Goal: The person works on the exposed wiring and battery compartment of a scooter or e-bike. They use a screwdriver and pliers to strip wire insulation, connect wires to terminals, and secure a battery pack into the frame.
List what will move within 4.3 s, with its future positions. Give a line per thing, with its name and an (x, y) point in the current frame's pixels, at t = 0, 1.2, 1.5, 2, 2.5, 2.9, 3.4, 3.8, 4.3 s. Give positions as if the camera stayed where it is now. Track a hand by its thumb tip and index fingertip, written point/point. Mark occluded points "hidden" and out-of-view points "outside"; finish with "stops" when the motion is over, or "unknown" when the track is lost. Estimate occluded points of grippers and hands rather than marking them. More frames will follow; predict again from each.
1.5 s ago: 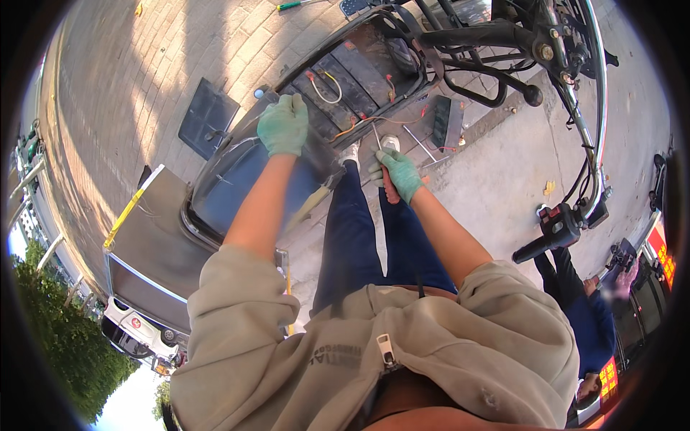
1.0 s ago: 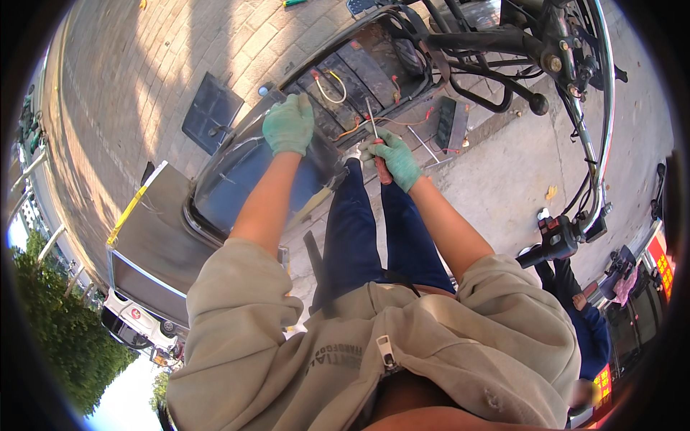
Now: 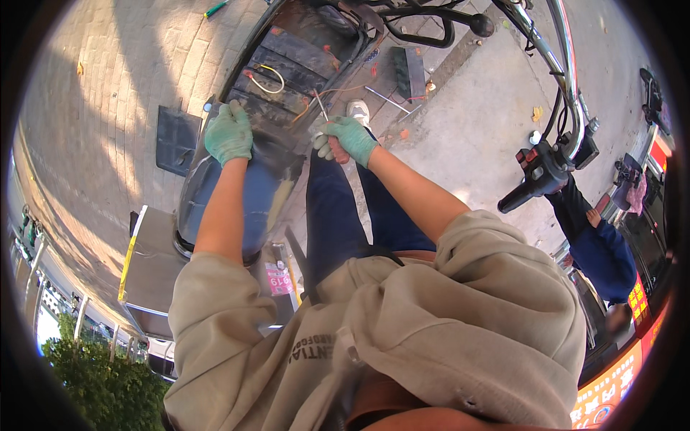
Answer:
red-handled screwdriver: (329, 129) (335, 144) (337, 143) (339, 144) (333, 146) (334, 137) (327, 134) (319, 138) (346, 145)
left hand: (236, 101)/(231, 115) (219, 106)/(217, 114) (214, 107)/(215, 115) (211, 108)/(213, 118) (213, 107)/(215, 116) (216, 106)/(217, 117) stops
right hand: (321, 125)/(315, 129) (324, 138)/(322, 145) (325, 138)/(324, 144) (326, 135)/(323, 140) (321, 139)/(318, 139) (322, 138)/(322, 136) (317, 139)/(320, 136) (311, 144)/(314, 143) (335, 142)/(338, 138)

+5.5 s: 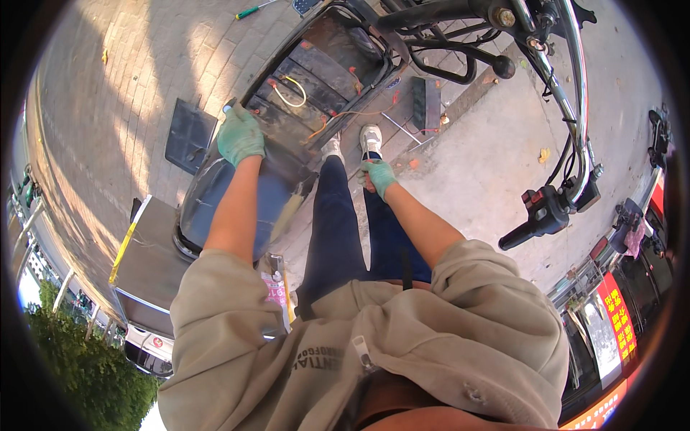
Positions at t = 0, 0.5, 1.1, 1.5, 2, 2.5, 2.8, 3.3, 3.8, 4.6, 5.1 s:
red-handled screwdriver: (368, 170) (383, 169) (419, 158) (417, 164) (413, 170) (406, 168) (408, 168) (406, 165) (438, 123) (439, 106) hidden
left hand: (240, 105)/(233, 116) (239, 104)/(232, 112) (239, 104)/(232, 112) (237, 104)/(233, 115) (237, 103)/(233, 114) (240, 103)/(237, 116) (239, 108)/(236, 111) (230, 125)/(231, 114) (374, 166)/(380, 162) (403, 132)/(409, 130) (403, 131)/(409, 128)
right hand: (361, 164)/(361, 162) (378, 157)/(379, 158) (420, 143)/(416, 145) (417, 151)/(412, 153) (409, 158)/(406, 160) (398, 165)/(398, 166) (402, 167)/(399, 166) (398, 160)/(393, 162) (431, 128)/(433, 129) (425, 112)/(443, 110) (416, 93)/(408, 102)

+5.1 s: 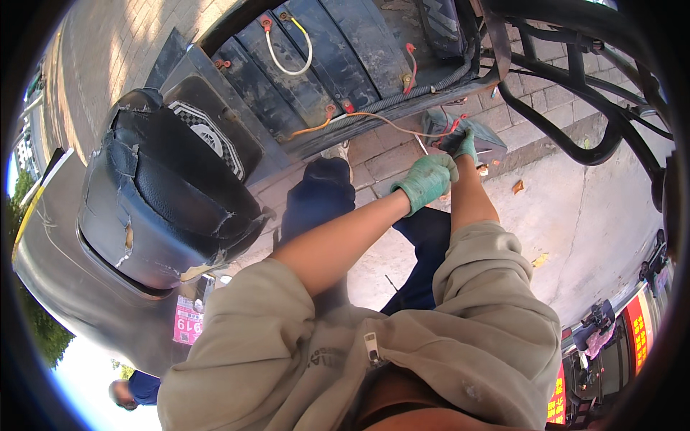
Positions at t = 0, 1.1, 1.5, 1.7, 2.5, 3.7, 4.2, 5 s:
red-handled screwdriver: hidden (415, 165) (286, 81) (104, 76) (84, 153) (91, 131) (99, 132) (98, 129)
dusty gray battery: (367, 45) (367, 45) (367, 45) (367, 45) (374, 36) (405, 31) (404, 28) (409, 21)
left hand: (444, 178)/(455, 177) (388, 211)/(384, 189) (294, 101)/(273, 83) (126, 71)/(121, 72) (101, 122)/(99, 128) (125, 99)/(121, 112) (133, 103)/(128, 113) (131, 101)/(128, 108)
right hand: (467, 124)/(452, 131) (409, 145)/(398, 149) (321, 49)/(317, 40) (350, 31)/(386, 15) (358, 50)/(382, 12) (389, 39)/(407, 9) (392, 40)/(408, 10) (399, 37)/(425, 11)

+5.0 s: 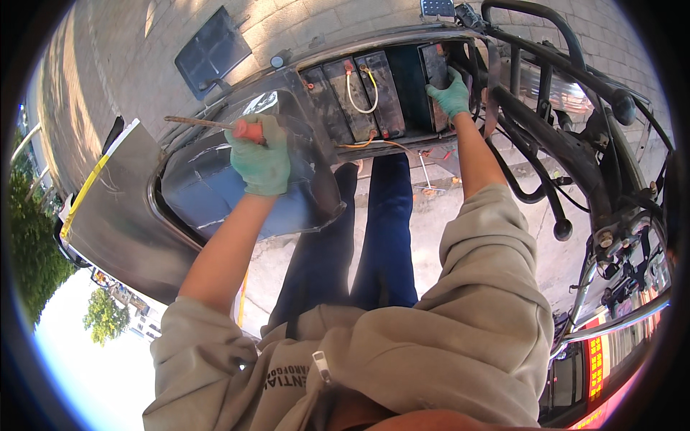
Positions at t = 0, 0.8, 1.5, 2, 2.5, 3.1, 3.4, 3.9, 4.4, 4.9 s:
red-handled screwdriver: (229, 127) (225, 122) (226, 122) (228, 121) (223, 110) (227, 108) (331, 190) (397, 135) (364, 112) (369, 109)
dusty gray battery: (439, 87) (436, 87) (410, 90) stops
short red jumper wire: (436, 123) (436, 123) (436, 123) (451, 133) (455, 135) (415, 128) (412, 136) (406, 171) (387, 151) (380, 151)
left hand: (270, 117)/(261, 119) (268, 115)/(256, 118) (268, 114)/(254, 118) (265, 111)/(256, 116) (263, 105)/(242, 106) (265, 102)/(252, 103) (365, 209)/(357, 206) (398, 142)/(401, 131) (383, 127)/(383, 117) (376, 129)/(374, 121)
right hand: (427, 87)/(450, 68) (418, 90)/(445, 75) (410, 89)/(429, 83) (401, 139)/(428, 120) (391, 129)/(405, 124) (405, 126)/(407, 119) (405, 129)/(408, 122) (413, 145)/(414, 136) (393, 129)/(393, 119) (391, 119)/(390, 114)

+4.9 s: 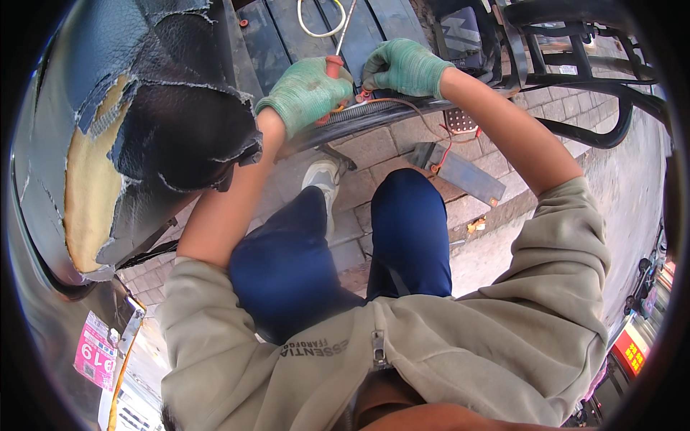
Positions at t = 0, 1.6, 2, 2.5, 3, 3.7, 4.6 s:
red-handled screwdriver: (335, 59) (353, 66) (361, 72) (466, 27) (403, 63) (404, 76) (393, 71)
short red jumper wire: (362, 95) hidden (369, 91) (399, 71) (384, 80) stops
left hand: (351, 93)/(346, 89) (363, 93)/(353, 86) (366, 94)/(349, 87) (358, 93)/(355, 89) (362, 97)/(362, 87) (359, 97)/(372, 86) (357, 91)/(361, 83)
right hand: (374, 85)/(372, 81) (355, 72)/(344, 56) (369, 78)/(356, 63) (462, 35)/(462, 10) (401, 80)/(397, 54) (431, 87)/(412, 64) (408, 70)/(396, 54)

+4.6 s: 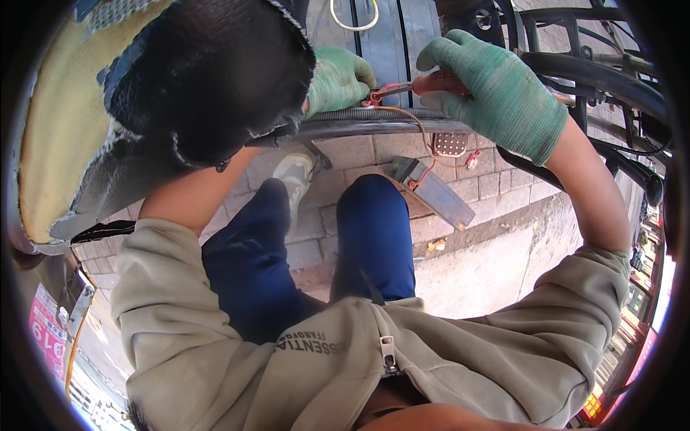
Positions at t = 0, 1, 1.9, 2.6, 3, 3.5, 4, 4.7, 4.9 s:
red-handled screwdriver: (420, 85) (432, 90) (423, 90) (431, 95) (414, 91) hidden hidden hidden (400, 81)
short red jumper wire: (395, 86) (404, 80) (403, 92) (403, 88) (394, 91) (380, 101) (378, 102) stops
left hand: (364, 93)/(368, 86) (375, 99)/(370, 89) (391, 107)/(375, 99) (391, 99)/(387, 84) (382, 104)/(381, 91) (358, 97)/(353, 92) (357, 97)/(354, 91) (370, 96)/(364, 91) (369, 97)/(363, 93)
right hand: (435, 88)/(429, 71) (451, 92)/(450, 79) (398, 98)/(405, 88) (402, 99)/(411, 86) (396, 96)/(394, 85) (391, 96)/(386, 92) (390, 95)/(387, 90) stops

